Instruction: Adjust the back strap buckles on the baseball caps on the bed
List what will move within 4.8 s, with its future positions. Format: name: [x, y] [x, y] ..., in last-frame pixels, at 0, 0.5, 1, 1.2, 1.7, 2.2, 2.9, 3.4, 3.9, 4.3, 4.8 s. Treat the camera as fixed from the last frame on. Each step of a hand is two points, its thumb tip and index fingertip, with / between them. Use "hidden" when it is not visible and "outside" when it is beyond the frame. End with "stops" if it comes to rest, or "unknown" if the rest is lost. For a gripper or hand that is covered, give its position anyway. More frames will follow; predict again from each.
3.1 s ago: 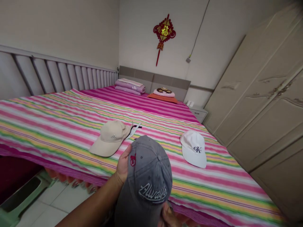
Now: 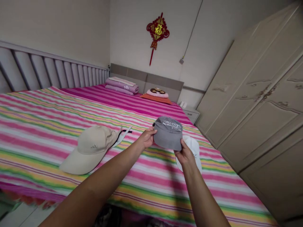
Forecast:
gray baseball cap with white lettering: [168, 132] [160, 147] [159, 149] [159, 149] [156, 152] stops
beige baseball cap: [90, 148] [90, 148] [90, 148] [90, 148] [90, 148] [90, 148] [78, 147] [75, 148] [75, 138] [74, 132] [108, 169]
left hand: [156, 134]/[158, 131] [152, 151]/[153, 147] [150, 154]/[152, 149] [149, 156]/[152, 151] [113, 179]/[114, 172] [79, 162]/[79, 158] [66, 162]/[67, 157] [59, 167]/[54, 173] [60, 153]/[58, 151] [67, 153]/[66, 144] [94, 217]/[102, 194]

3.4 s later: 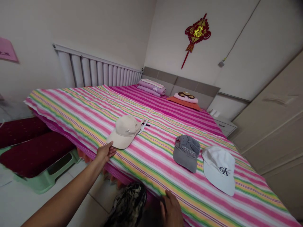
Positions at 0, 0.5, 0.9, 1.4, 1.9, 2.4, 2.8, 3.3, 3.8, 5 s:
beige baseball cap: [125, 131] [127, 124] [128, 119] [148, 153] [162, 181] [167, 202] [172, 210] outside outside outside
left hand: [113, 142]/[111, 145] [116, 132]/[116, 131] [122, 134]/[121, 127] [138, 182]/[142, 170] [138, 182]/[144, 178] [148, 171]/[157, 163] [157, 173]/[165, 161] [164, 184]/[172, 172] [168, 193]/[176, 183] [162, 193]/[162, 186]
right hand: [162, 200]/[162, 196] [163, 202]/[161, 196] [163, 201]/[161, 197] [179, 171]/[167, 169] [185, 179]/[179, 161] [194, 198]/[185, 179] outside/[200, 212] outside outside [176, 203]/[178, 211]

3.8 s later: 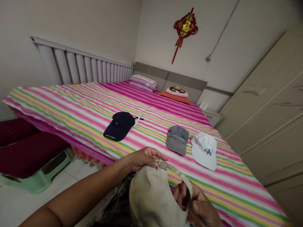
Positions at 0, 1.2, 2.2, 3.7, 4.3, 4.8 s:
beige baseball cap: [155, 199] [146, 197] [149, 201] stops
left hand: [159, 166]/[166, 159] [154, 167]/[155, 163] [159, 171]/[162, 167] [161, 174]/[164, 168] [163, 170]/[169, 165] [161, 167]/[166, 163]
right hand: [195, 203]/[184, 196] [166, 173]/[168, 179] [167, 174]/[172, 183] [168, 170]/[171, 179] [168, 169]/[169, 177] [167, 171]/[168, 178]

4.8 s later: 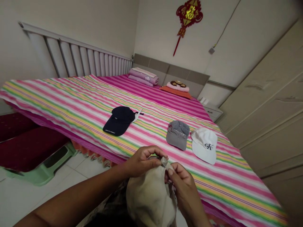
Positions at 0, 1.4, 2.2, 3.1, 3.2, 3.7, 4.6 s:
beige baseball cap: [151, 196] [149, 196] [148, 203] [147, 202] [148, 202] [148, 207] [149, 201]
left hand: [162, 163]/[166, 158] [161, 165]/[165, 159] [160, 164]/[155, 165] [163, 163]/[162, 167] [165, 172]/[161, 174] [163, 177]/[159, 178] [159, 160]/[156, 169]
right hand: [168, 167]/[169, 174] [168, 166]/[169, 171] [160, 171]/[161, 167] [159, 175]/[162, 176] [159, 178]/[162, 175] [167, 171]/[169, 191] [165, 169]/[168, 178]

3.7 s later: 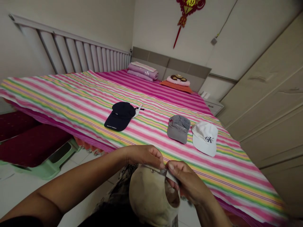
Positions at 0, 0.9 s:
left hand: [165, 168]/[161, 169] [161, 152]/[159, 161]
right hand: [169, 163]/[171, 181] [167, 160]/[170, 169]

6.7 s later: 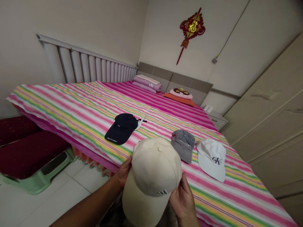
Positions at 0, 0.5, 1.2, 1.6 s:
beige baseball cap: [152, 178] [152, 182] [153, 189] [152, 191]
left hand: [134, 158]/[147, 162] [134, 157]/[144, 158] [136, 162]/[146, 156] [134, 165]/[149, 157]
right hand: [182, 171]/[176, 167] [184, 174]/[176, 170] [183, 190]/[177, 188] [185, 191]/[174, 184]

